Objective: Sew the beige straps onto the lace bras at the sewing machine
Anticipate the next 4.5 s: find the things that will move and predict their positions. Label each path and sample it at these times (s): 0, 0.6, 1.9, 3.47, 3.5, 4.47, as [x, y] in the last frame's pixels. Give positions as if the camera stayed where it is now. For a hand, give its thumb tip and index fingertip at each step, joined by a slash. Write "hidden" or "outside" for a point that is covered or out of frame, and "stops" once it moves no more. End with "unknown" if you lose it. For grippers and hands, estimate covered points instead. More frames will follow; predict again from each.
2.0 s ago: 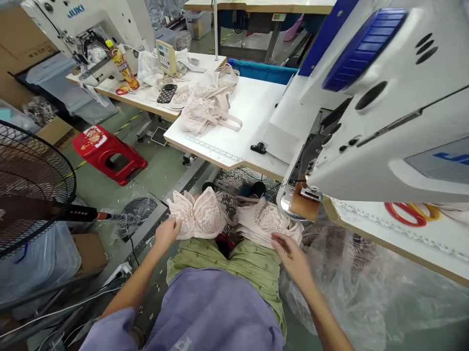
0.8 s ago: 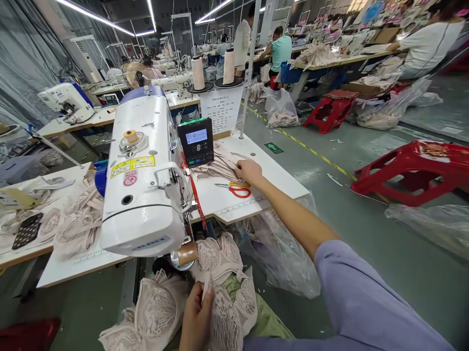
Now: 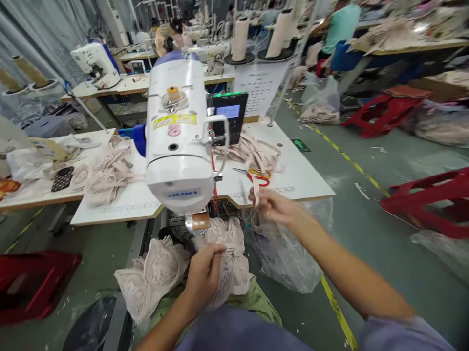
beige lace bra: [231, 273] [222, 249] [224, 279] [208, 265] [208, 265] [207, 256]
beige strap: [256, 190] [224, 214] [224, 215] hidden hidden hidden
left hand: [220, 255]/[227, 252] [201, 231]/[207, 220] [205, 232]/[213, 225] [196, 225]/[203, 221] [196, 225]/[203, 221] [194, 229]/[200, 224]
right hand: [246, 195]/[249, 199] [223, 211]/[225, 213] [221, 207]/[223, 204] unknown

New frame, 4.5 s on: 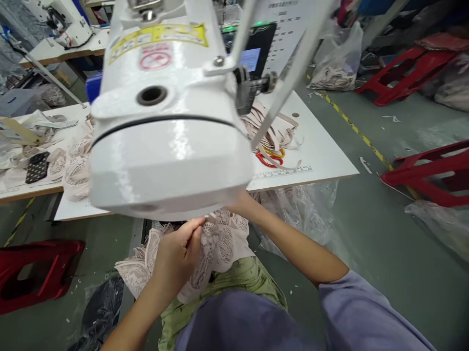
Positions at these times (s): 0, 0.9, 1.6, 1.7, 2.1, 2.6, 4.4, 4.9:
beige lace bra: [213, 249] [215, 244] [227, 240] [227, 238] [225, 236] [226, 234] hidden hidden
beige strap: hidden [206, 206] hidden hidden hidden hidden [201, 195] [309, 231]
left hand: [199, 229]/[205, 220] [202, 234]/[208, 221] [208, 236]/[205, 217] [218, 238]/[213, 216] [217, 235]/[213, 213] [217, 235]/[214, 214] unknown

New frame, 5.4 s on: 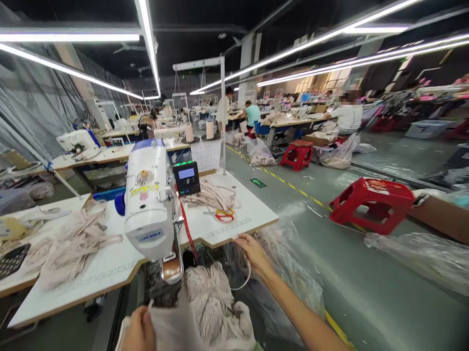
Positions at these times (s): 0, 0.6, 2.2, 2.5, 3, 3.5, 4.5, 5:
beige lace bra: [183, 330] [201, 337] [192, 337] [191, 331] [187, 321] [189, 318] [185, 290] [183, 289]
beige strap: [247, 273] [201, 313] [191, 310] [187, 307] [190, 293] [193, 294] [179, 264] hidden
left hand: [147, 305]/[151, 306] [194, 320]/[194, 318] unknown
right hand: [234, 236]/[237, 235] [199, 318]/[197, 317] [188, 315]/[183, 317] [187, 310]/[179, 314] [189, 294]/[190, 302] [188, 297]/[186, 304] [179, 265]/[174, 262] [186, 270]/[182, 253]

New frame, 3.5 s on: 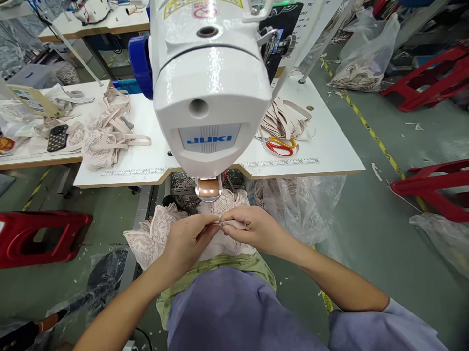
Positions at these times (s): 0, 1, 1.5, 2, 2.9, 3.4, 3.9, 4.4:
beige lace bra: [224, 244] [219, 217] [216, 214] [226, 204] [225, 202] [219, 201] [217, 243] [148, 268]
beige strap: [230, 224] [214, 188] hidden hidden hidden hidden [232, 205] [151, 223]
left hand: [216, 224]/[218, 222] [195, 202]/[205, 192] [196, 201]/[207, 192] [204, 195]/[207, 188] [200, 198]/[205, 188] [196, 198]/[203, 190] [206, 217]/[211, 224] [147, 241]/[153, 247]
right hand: [224, 225]/[220, 230] [215, 190]/[209, 185] [221, 197]/[220, 178] unknown

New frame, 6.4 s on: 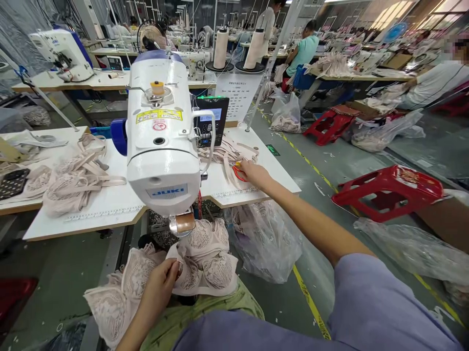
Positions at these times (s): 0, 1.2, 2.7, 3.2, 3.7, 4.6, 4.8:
beige lace bra: [205, 273] [189, 280] [180, 293] [188, 296] [196, 299] [196, 234] [196, 233]
red and yellow scissors: [240, 173] [195, 278] hidden hidden [230, 187] stops
left hand: [181, 262]/[178, 276] [173, 260]/[180, 265] [137, 279]/[141, 282] unknown
right hand: [240, 174]/[240, 167] [209, 285]/[200, 269] unknown

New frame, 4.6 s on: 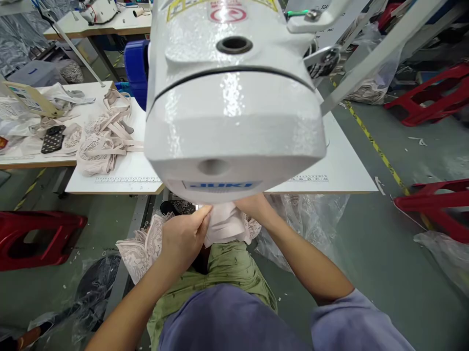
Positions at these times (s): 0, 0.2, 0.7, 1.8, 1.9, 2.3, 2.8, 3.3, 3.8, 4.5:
beige lace bra: [226, 224] [226, 223] [226, 223] [224, 220] [225, 221] [231, 220] [224, 224] [224, 254] [224, 269] [233, 246]
beige strap: hidden hidden hidden hidden hidden hidden hidden [254, 272] [248, 270] [173, 203]
left hand: [206, 215]/[208, 206] [206, 214]/[209, 207] [205, 214]/[209, 207] [203, 219]/[204, 212] [205, 219]/[206, 212] [208, 220]/[212, 212] [198, 218]/[203, 212] [220, 261]/[220, 258] [223, 283]/[226, 280] [191, 216]/[184, 213]
right hand: [221, 184]/[223, 184] [220, 183]/[222, 183] [220, 183]/[224, 185] [222, 184]/[218, 184] [224, 184]/[221, 185] [228, 183]/[229, 186] [227, 190]/[226, 190] [225, 284]/[224, 291] [238, 262]/[226, 254] [262, 262]/[256, 263]

